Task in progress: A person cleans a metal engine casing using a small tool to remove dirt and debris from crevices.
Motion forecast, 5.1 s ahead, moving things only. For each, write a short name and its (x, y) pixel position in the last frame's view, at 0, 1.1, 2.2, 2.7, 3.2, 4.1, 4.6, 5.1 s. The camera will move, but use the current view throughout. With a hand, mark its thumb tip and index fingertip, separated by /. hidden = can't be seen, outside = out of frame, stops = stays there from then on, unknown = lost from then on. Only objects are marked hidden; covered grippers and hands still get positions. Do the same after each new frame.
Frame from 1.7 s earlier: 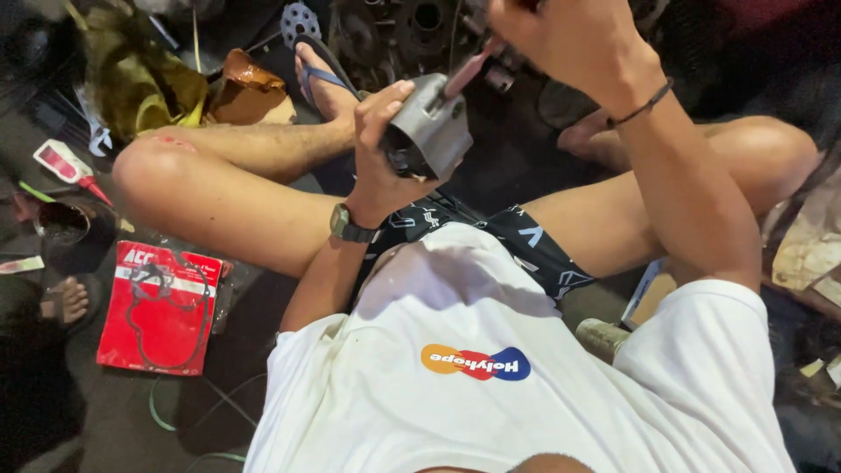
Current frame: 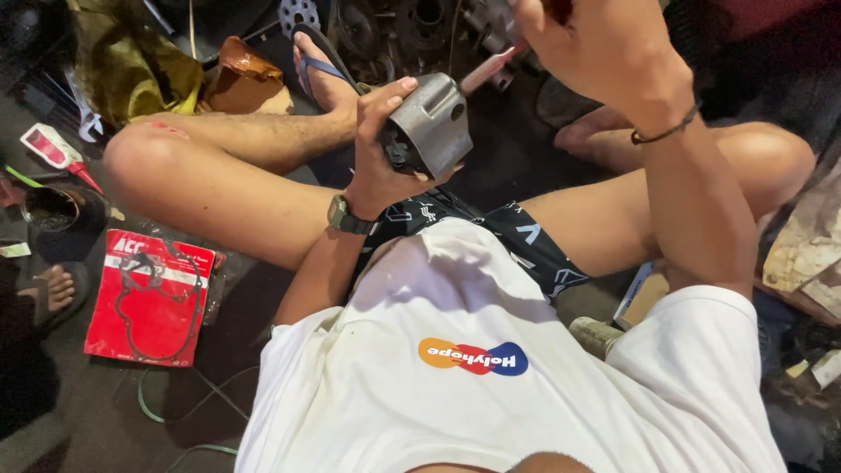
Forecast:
silver metal engine casing: (427, 127) (427, 126) (410, 99) (416, 116) (396, 141) (378, 149) (372, 148) (369, 143)
red toothbrush: (514, 51) hidden outside (536, 41) (478, 51) (428, 109) (421, 132) (420, 112)
left hand: (455, 158)/(398, 100) (456, 154)/(399, 101) (439, 149)/(370, 67) (377, 123)/(378, 88) (325, 106)/(389, 66) (298, 107)/(363, 71) (294, 102)/(361, 70) (294, 93)/(364, 60)

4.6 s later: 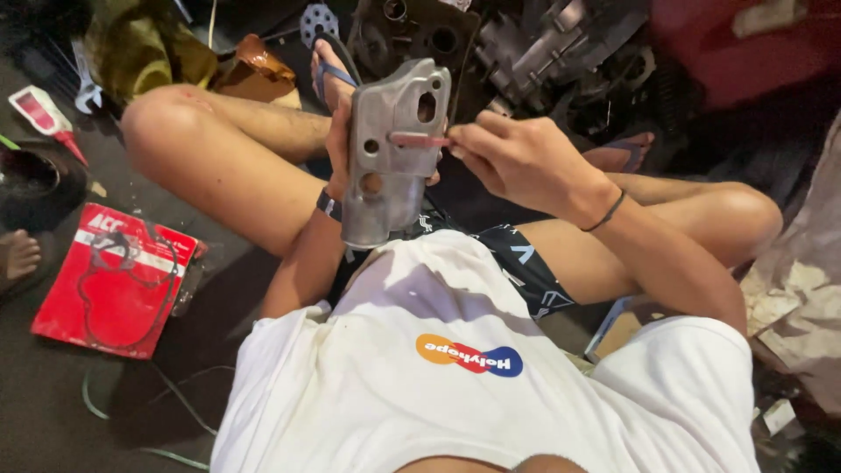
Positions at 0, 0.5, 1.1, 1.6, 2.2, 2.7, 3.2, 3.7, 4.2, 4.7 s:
red toothbrush: (449, 142) (452, 124) (449, 160) (453, 123) (448, 153) (440, 129) (451, 111) (451, 106) (434, 142) (434, 142)
left hand: (328, 99)/(394, 81) (329, 90)/(399, 71) (351, 99)/(424, 88) (353, 104)/(427, 91) (350, 103)/(425, 91) (337, 105)/(407, 98) (335, 102)/(411, 93) (344, 103)/(419, 95) (332, 118)/(403, 104) (396, 155)/(364, 111)
right hand: (461, 136)/(466, 139) (468, 125)/(475, 125) (465, 150)/(462, 149) (470, 132)/(468, 126) (460, 152)/(467, 156) (456, 136)/(460, 137) (453, 130)/(454, 128) (456, 131)/(464, 130) (442, 150)/(458, 153) (458, 136)/(458, 132)

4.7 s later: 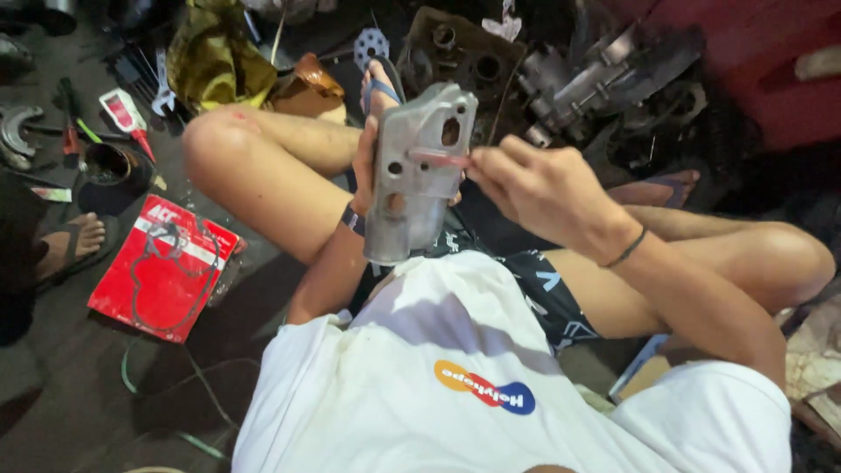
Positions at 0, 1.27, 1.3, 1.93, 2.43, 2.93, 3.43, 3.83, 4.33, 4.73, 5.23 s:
silver metal engine casing: (417, 175) (433, 177) (435, 179) (453, 198) (467, 196) (463, 178) (438, 174) (432, 179) (430, 182) stops
red toothbrush: (465, 162) (529, 129) (532, 121) (499, 140) (514, 121) (516, 134) (519, 148) (488, 183) (492, 166) (481, 181) (479, 181)
left hand: (427, 172)/(401, 129) (391, 127)/(429, 124) (395, 128)/(437, 125) (435, 139)/(468, 144) (446, 139)/(475, 144) (434, 125)/(482, 131) (412, 114)/(459, 123) (415, 117)/(477, 123) (413, 118)/(482, 114) (408, 118)/(479, 108) (405, 117)/(476, 106)
right hand: (490, 157)/(489, 154) (527, 105)/(530, 111) (532, 97)/(538, 105) (519, 93)/(512, 87) (527, 83)/(539, 90) (580, 67)/(567, 74) (530, 161)/(536, 138) (517, 200)/(501, 184) (510, 191)/(501, 180) (512, 196)/(504, 190) (510, 192)/(491, 179)

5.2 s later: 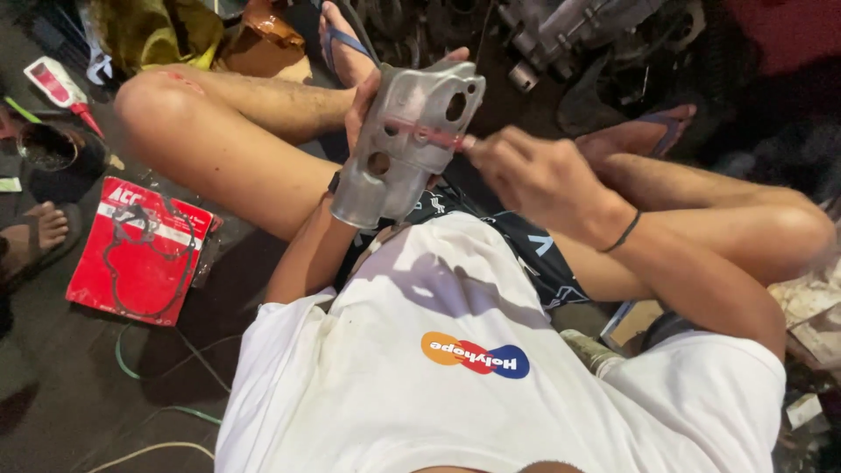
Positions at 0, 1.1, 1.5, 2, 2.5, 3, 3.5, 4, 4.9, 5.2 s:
red toothbrush: (464, 143) (468, 120) (457, 142) (471, 121) (473, 110) (459, 147) (466, 135) (479, 107) (467, 112) (468, 120)
left hand: (375, 73)/(456, 53) (375, 67)/(453, 50) (375, 73)/(451, 54) (368, 70)/(446, 46) (370, 75)/(446, 49) (368, 74)/(446, 51) (371, 106)/(420, 58) (375, 108)/(435, 54) (358, 79)/(419, 76) (364, 80)/(437, 77)
right hand: (499, 154)/(477, 142) (485, 141)/(486, 141) (484, 152)/(489, 155) (492, 145)/(489, 145) (492, 130)/(494, 137) (490, 155)/(490, 159) (488, 151)/(477, 144) (503, 125)/(497, 125) (485, 124)/(498, 139) (492, 131)/(484, 132)

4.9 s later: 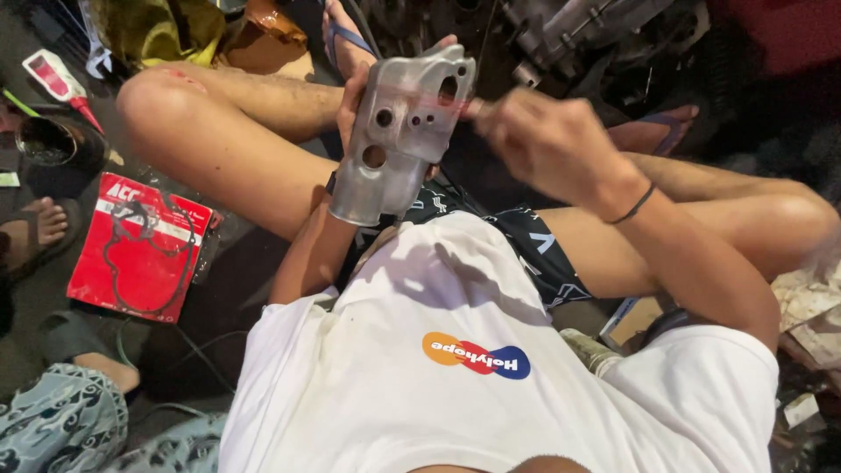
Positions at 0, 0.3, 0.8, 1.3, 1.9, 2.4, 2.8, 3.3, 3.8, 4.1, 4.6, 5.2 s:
silver metal engine casing: (398, 137) (401, 143) (398, 143) (402, 140) (399, 145) (396, 146) (398, 140) (399, 143) (400, 142) (396, 157) (399, 141) (402, 143)
red toothbrush: (472, 109) (473, 117) (465, 121) (482, 88) (475, 101) (449, 146) (453, 131) (475, 111) (466, 126) (451, 154) (475, 101) (482, 100)
left hand: (363, 76)/(424, 73) (369, 77)/(442, 75) (363, 76)/(444, 50) (373, 72)/(451, 53) (357, 64)/(443, 50) (363, 73)/(446, 44) (369, 78)/(436, 65) (365, 82)/(431, 67) (355, 72)/(443, 70) (350, 88)/(436, 69) (354, 108)/(418, 60) (390, 175)/(379, 77)
right hand: (490, 121)/(503, 136) (496, 128)/(489, 130) (488, 129)/(490, 137) (490, 115)/(509, 133) (489, 123)/(505, 141) (478, 151)/(470, 148) (483, 138)/(483, 140) (485, 134)/(495, 148) (480, 137)/(496, 150) (466, 156)/(482, 166) (491, 126)/(488, 126) (492, 124)/(507, 137)

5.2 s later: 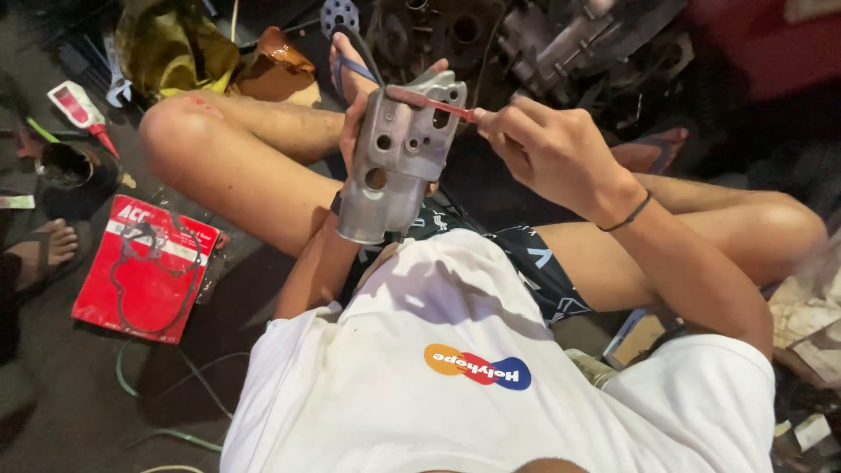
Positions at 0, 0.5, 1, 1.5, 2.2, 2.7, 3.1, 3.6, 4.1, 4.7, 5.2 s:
red toothbrush: (473, 117) (442, 167) (462, 127) (440, 160) (457, 132) (450, 158) (442, 159) (454, 134) (454, 121) (453, 120) (452, 108)
left hand: (387, 188)/(376, 97) (384, 184)/(374, 91) (363, 130)/(415, 77) (357, 102)/(419, 65) (361, 107)/(410, 75) (362, 100)/(436, 71) (361, 125)/(380, 90) (356, 103)/(428, 77) (371, 103)/(437, 82) (374, 142)/(395, 93) (360, 93)/(422, 65)
right hand: (484, 139)/(497, 152) (461, 166)/(468, 175) (474, 149)/(478, 149) (467, 169)/(462, 169) (475, 144)/(469, 141) (473, 161)/(462, 161) (466, 162)/(466, 163) (471, 151)/(462, 148) (465, 140)/(475, 145) (469, 141)/(456, 137) (468, 128)/(482, 134)

